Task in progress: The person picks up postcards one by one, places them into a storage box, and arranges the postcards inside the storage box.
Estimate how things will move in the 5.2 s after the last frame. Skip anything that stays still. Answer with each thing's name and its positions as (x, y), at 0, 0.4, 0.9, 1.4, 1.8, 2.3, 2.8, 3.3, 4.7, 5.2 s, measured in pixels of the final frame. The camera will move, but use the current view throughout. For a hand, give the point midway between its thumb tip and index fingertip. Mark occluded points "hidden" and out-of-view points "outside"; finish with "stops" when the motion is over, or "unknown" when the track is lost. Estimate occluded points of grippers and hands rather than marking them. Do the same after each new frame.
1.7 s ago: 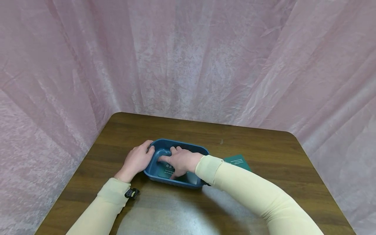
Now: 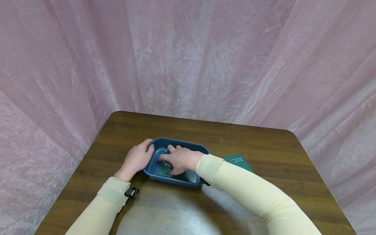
green postcard with white text: (239, 163) (239, 163) (239, 163) (239, 163) (239, 163) (242, 171) (242, 171) (243, 172) (246, 169) (247, 169)
right hand: (161, 167) (164, 163) (182, 156) (210, 152) (225, 156) (235, 161) (236, 164) (235, 165) (238, 164) (242, 163)

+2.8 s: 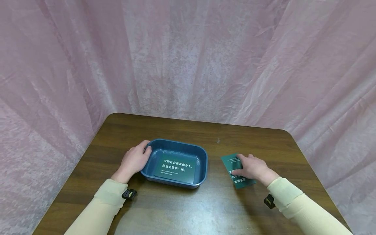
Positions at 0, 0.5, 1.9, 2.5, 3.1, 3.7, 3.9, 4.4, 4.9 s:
green postcard with white text: (239, 170) (240, 171) (243, 168) (244, 169) (246, 169) (245, 166) (242, 163) (233, 156) (220, 150)
right hand: (233, 163) (232, 164) (235, 164) (239, 162) (240, 161) (241, 154) (238, 151) (229, 143) (217, 138)

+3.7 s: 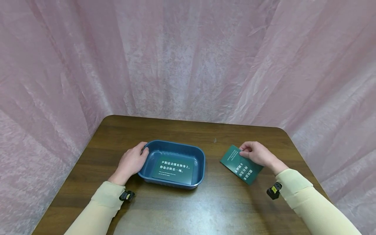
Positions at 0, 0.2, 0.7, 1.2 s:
green postcard with white text: (241, 164) (238, 161) (229, 155) (216, 150)
right hand: (237, 153) (235, 150) (225, 142) (213, 138)

